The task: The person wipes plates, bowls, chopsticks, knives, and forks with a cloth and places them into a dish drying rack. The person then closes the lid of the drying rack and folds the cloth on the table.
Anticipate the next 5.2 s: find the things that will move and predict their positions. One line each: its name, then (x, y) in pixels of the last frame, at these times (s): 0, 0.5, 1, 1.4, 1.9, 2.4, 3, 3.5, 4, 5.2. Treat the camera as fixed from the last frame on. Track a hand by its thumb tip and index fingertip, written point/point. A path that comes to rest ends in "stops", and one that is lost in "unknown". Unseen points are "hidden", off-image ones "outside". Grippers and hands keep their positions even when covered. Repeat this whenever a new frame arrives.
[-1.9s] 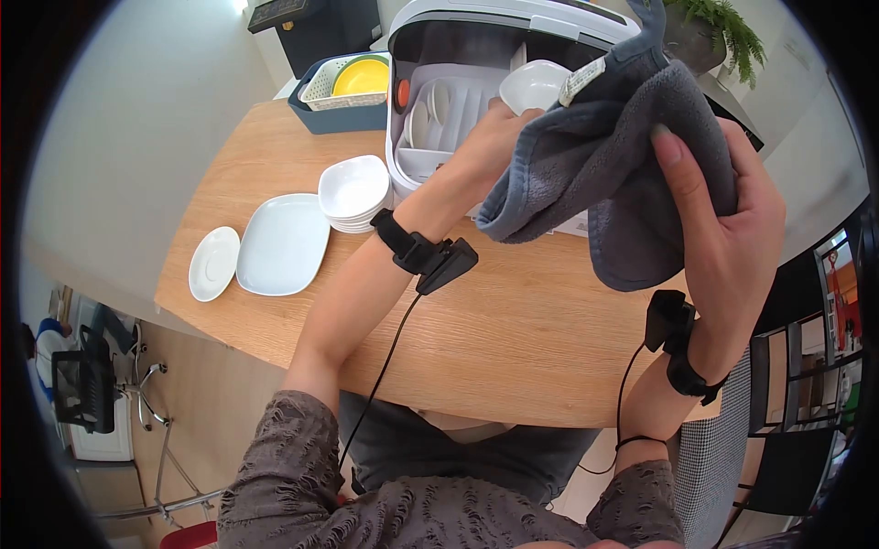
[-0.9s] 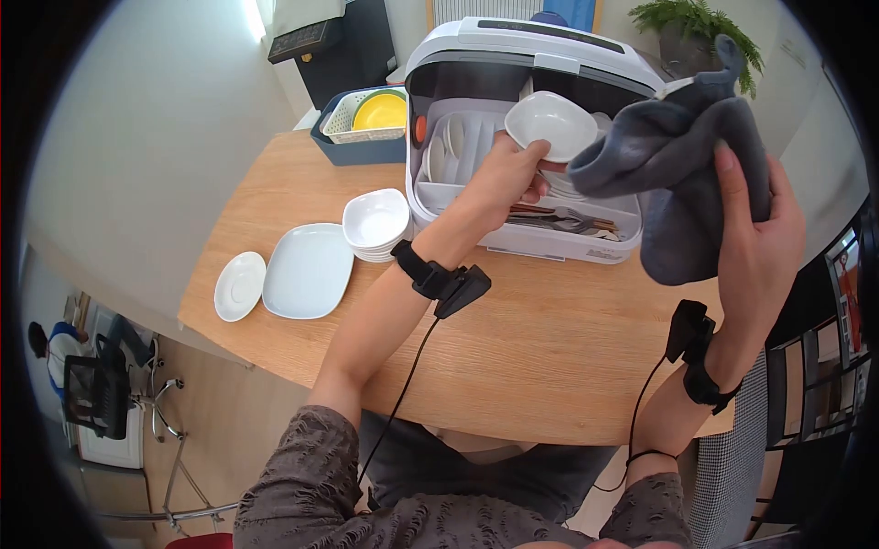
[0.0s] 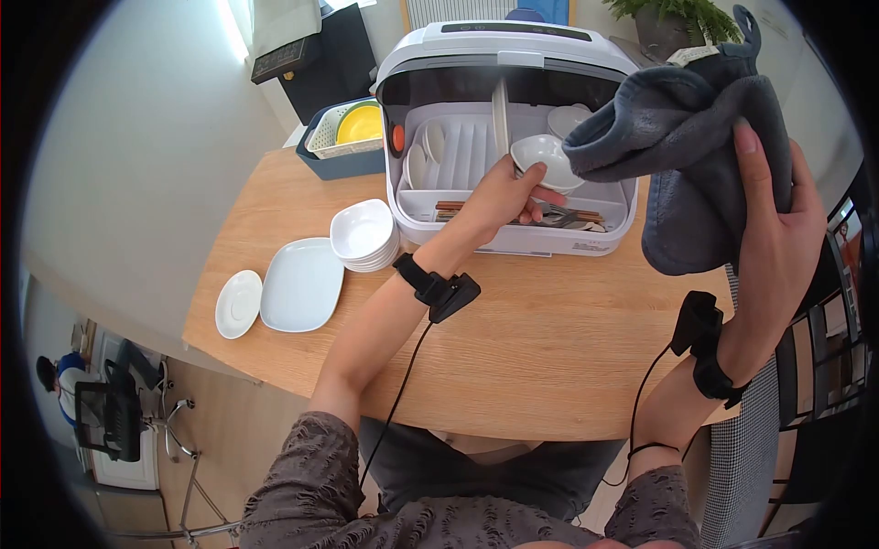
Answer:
gray cloth: (694, 151) (669, 154) (649, 157) (645, 173) (676, 215) (661, 193) (672, 191) (652, 206) hidden hidden
small shallow white bowl: (548, 162) (542, 152) (535, 152) (530, 159) (530, 159) hidden hidden hidden hidden hidden
stack of white bowls: (365, 243) (365, 243) (365, 243) (365, 243) (365, 243) (370, 243) (412, 283) (518, 328) (532, 324) (532, 324)
white squarish bowl: (361, 228) (361, 228) (361, 228) (361, 228) (361, 228) (364, 226) (407, 268) (518, 317) (532, 313) (532, 313)
pale blue square plate: (302, 284) (302, 284) (302, 284) (302, 284) (302, 284) (302, 284) (302, 284) (302, 284) (311, 284) (372, 298)
round white saucer: (238, 303) (238, 303) (238, 303) (238, 303) (238, 303) (238, 303) (238, 303) (238, 303) (238, 303) (282, 289)
left hand: (543, 167)/(549, 167) (541, 170)/(538, 170) (551, 186)/(559, 178) (575, 220)/(572, 177) (374, 319)/(368, 280) (384, 284)/(376, 225) (419, 325)/(421, 270) (492, 358)/(503, 293) (336, 271)/(306, 242) (372, 284)/(345, 241)
right hand: (741, 129)/(741, 128) (719, 132)/(718, 126) (699, 138)/(698, 123) (700, 148)/(696, 130) (770, 215)/(741, 130) (744, 181)/(747, 142) (751, 187)/(751, 149) (723, 196)/(716, 152) unknown

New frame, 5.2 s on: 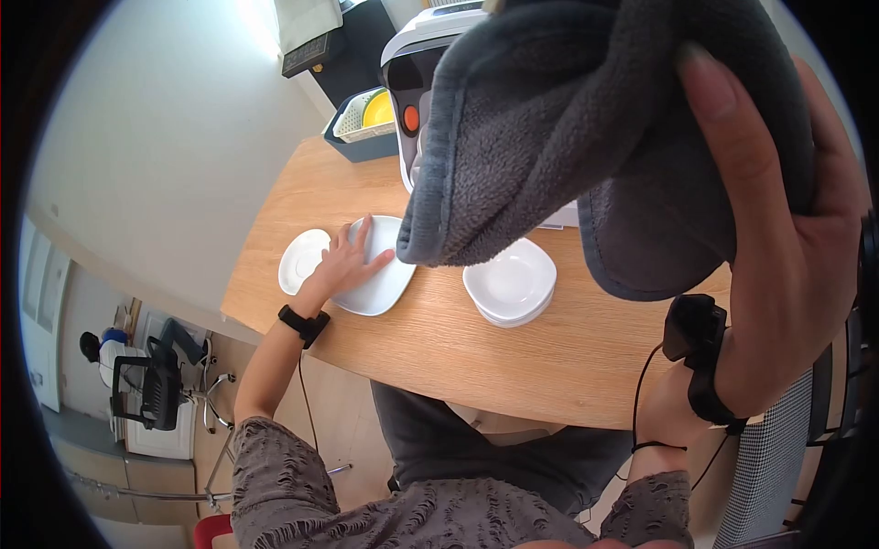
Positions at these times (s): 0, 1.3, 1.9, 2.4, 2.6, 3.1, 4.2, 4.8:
gray cloth: hidden (533, 140) (576, 138) (582, 142) (581, 144) (584, 148) (533, 108) (496, 112)
pale blue square plate: (374, 265) (417, 291) (396, 280) stops
round white saucer: (305, 261) (348, 249) (347, 246) (353, 244) (353, 243) (350, 246) (295, 200) (275, 109)
left hand: (389, 257)/(367, 217) (440, 280)/(429, 229) (374, 251)/(368, 227) (366, 254)/(349, 230) (365, 254)/(345, 231) (366, 253)/(337, 225) (252, 185)/(256, 188) (337, 49)/(333, 52)

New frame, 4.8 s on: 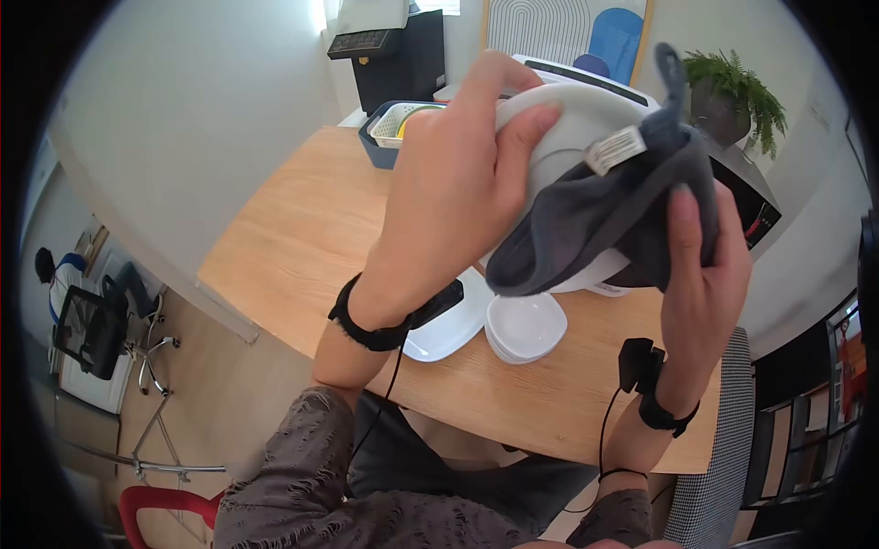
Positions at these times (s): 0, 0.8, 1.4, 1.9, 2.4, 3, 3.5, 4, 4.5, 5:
gray cloth: (625, 213) (707, 242) (694, 245) (707, 250) (706, 204) (669, 243) (666, 258) (666, 255) (684, 254) (804, 296)
round white saucer: (577, 172) (685, 191) (675, 172) (694, 180) (622, 73) (643, 153) (652, 171) (646, 167) (589, 155) (493, 178)
left hand: (550, 110)/(526, 100) (693, 141)/(661, 128) (643, 117)/(631, 117) (668, 123)/(656, 137) (652, 180)/(603, 102) (669, 174)/(611, 108) (598, 131)/(546, 91) (582, 117)/(539, 93) (546, 80)/(513, 68) (486, 130)/(475, 121)
right hand: (677, 192)/(672, 175) (732, 220)/(752, 192) (737, 229)/(760, 191) (753, 233)/(778, 198) (717, 229)/(763, 193) (707, 237)/(743, 191) (701, 238)/(729, 195) (710, 241)/(732, 206) (761, 223)/(754, 191) (835, 323)/(831, 298)

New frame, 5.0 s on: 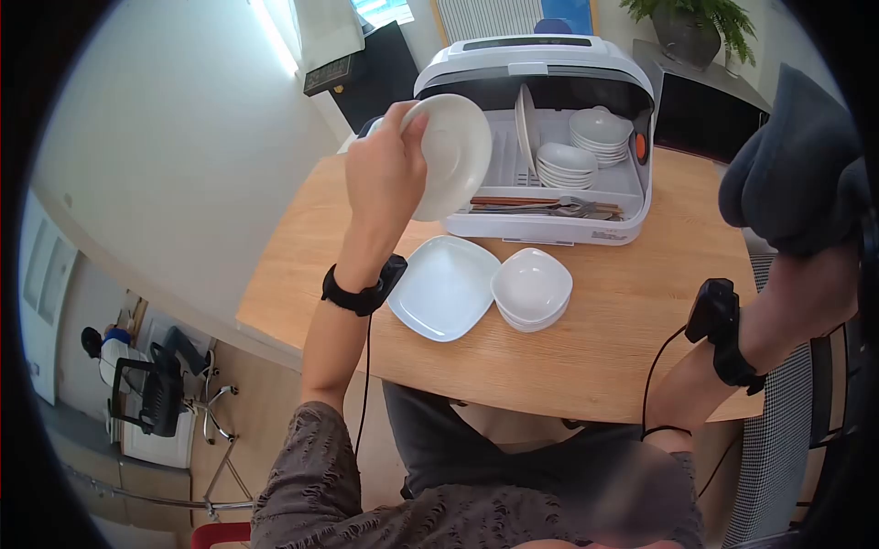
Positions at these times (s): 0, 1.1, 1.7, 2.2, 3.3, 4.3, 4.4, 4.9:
gray cloth: (799, 172) (819, 211) (811, 209) (780, 149) (711, 168) (613, 110) (635, 110) (612, 123)
pale blue square plate: (444, 287) (444, 287) (444, 287) (444, 287) (539, 196) (501, 84) (530, 100) (515, 148)
round white saucer: (444, 156) (503, 142) (506, 145) (506, 145) hidden hidden hidden hidden
left hand: (421, 117)/(413, 113) (491, 119)/(497, 100) (490, 136)/(485, 110) (421, 266)/(406, 259) (457, 113)/(446, 123) (410, 58)/(426, 73) (445, 57)/(465, 76) (480, 77)/(492, 80)
right hand: (845, 190)/(833, 165) (819, 223)/(846, 228) (809, 225)/(841, 228) (781, 162)/(819, 159) (749, 107)/(702, 113) (624, 108)/(635, 91) (656, 91)/(665, 76) (622, 120)/(642, 86)

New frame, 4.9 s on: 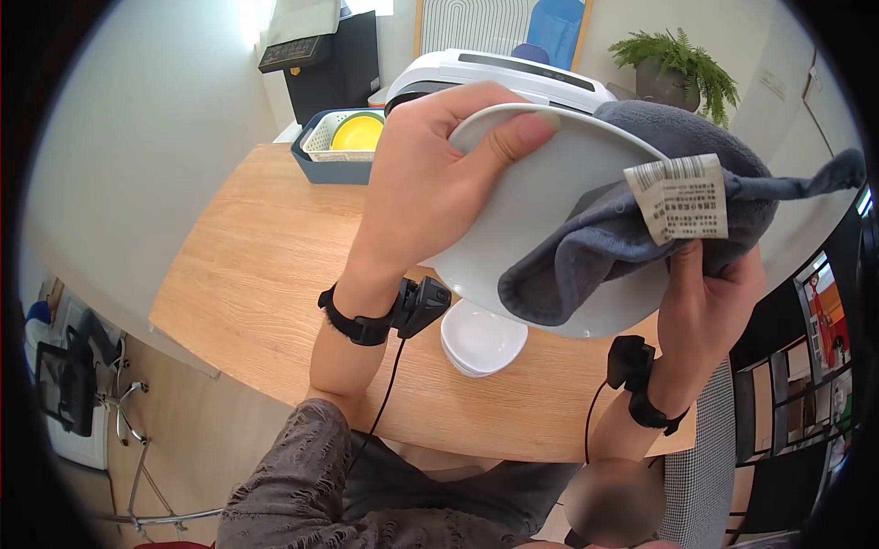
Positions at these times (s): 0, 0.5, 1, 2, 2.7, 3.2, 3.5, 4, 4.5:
gray cloth: (652, 213) (673, 221) (667, 217) (647, 200) (670, 203) (676, 220) (622, 185) (563, 227) (728, 205)
pale blue square plate: (556, 220) (596, 161) (586, 172) (555, 132) (564, 150) (573, 160) (537, 135) (505, 116) (447, 136)
left hand: (549, 125)/(545, 127) (458, 57)/(487, 79) (517, 75)/(506, 103) (398, 41)/(423, 60) (470, 63)/(460, 89) (493, 85)/(496, 86) (482, 77)/(503, 72) (421, 54)/(441, 60) (386, 98)/(379, 75)
right hand: (669, 217)/(691, 185) (702, 225)/(713, 195) (690, 206)/(702, 179) (681, 200)/(693, 181) (699, 193)/(696, 177) (702, 206)/(712, 184) (653, 173)/(674, 134) (606, 244)/(571, 195) (773, 225)/(779, 205)

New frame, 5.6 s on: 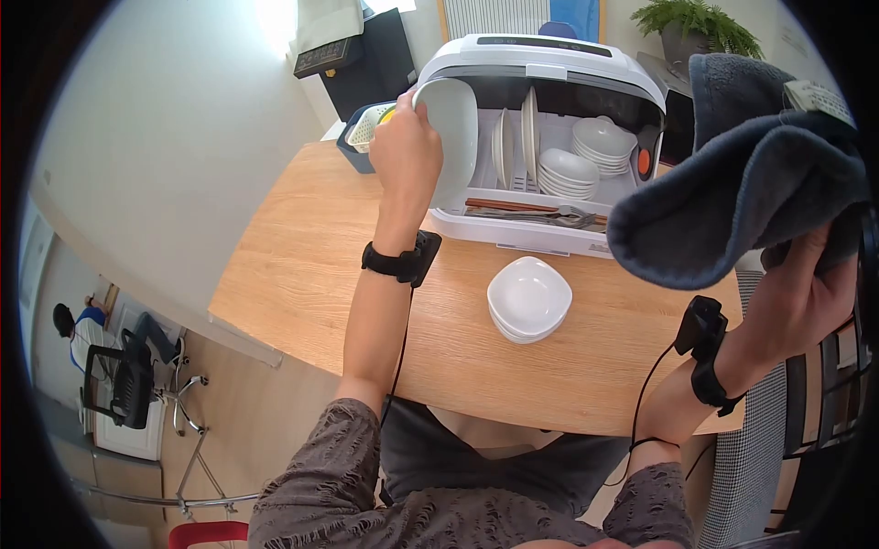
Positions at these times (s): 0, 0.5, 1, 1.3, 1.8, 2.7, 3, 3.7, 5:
gray cloth: (742, 178) (726, 198) (699, 193) (693, 192) (693, 198) (691, 202) (718, 188) (722, 149) (604, 174)
white squarish bowl: (530, 295) (530, 295) (530, 295) (530, 295) (530, 295) (530, 295) (530, 297) (534, 274) (516, 153)
pale blue square plate: (446, 141) (459, 126) (466, 125) (473, 126) (471, 127) (466, 130) (466, 130) (466, 130) hidden
left hand: (422, 106)/(414, 95) (437, 111)/(432, 96) (452, 119)/(443, 100) (458, 123)/(451, 101) (465, 136)/(453, 107) (513, 169)/(488, 165) (555, 291)/(552, 257) (537, 250)/(544, 235) (507, 112)/(497, 98)
right hand: (822, 201)/(820, 168) (808, 206)/(803, 164) (786, 199)/(793, 163) (782, 194)/(779, 147) (782, 197)/(776, 152) (774, 187)/(777, 148) (787, 160)/(804, 144) (773, 127)/(757, 88) (658, 124)/(635, 123)

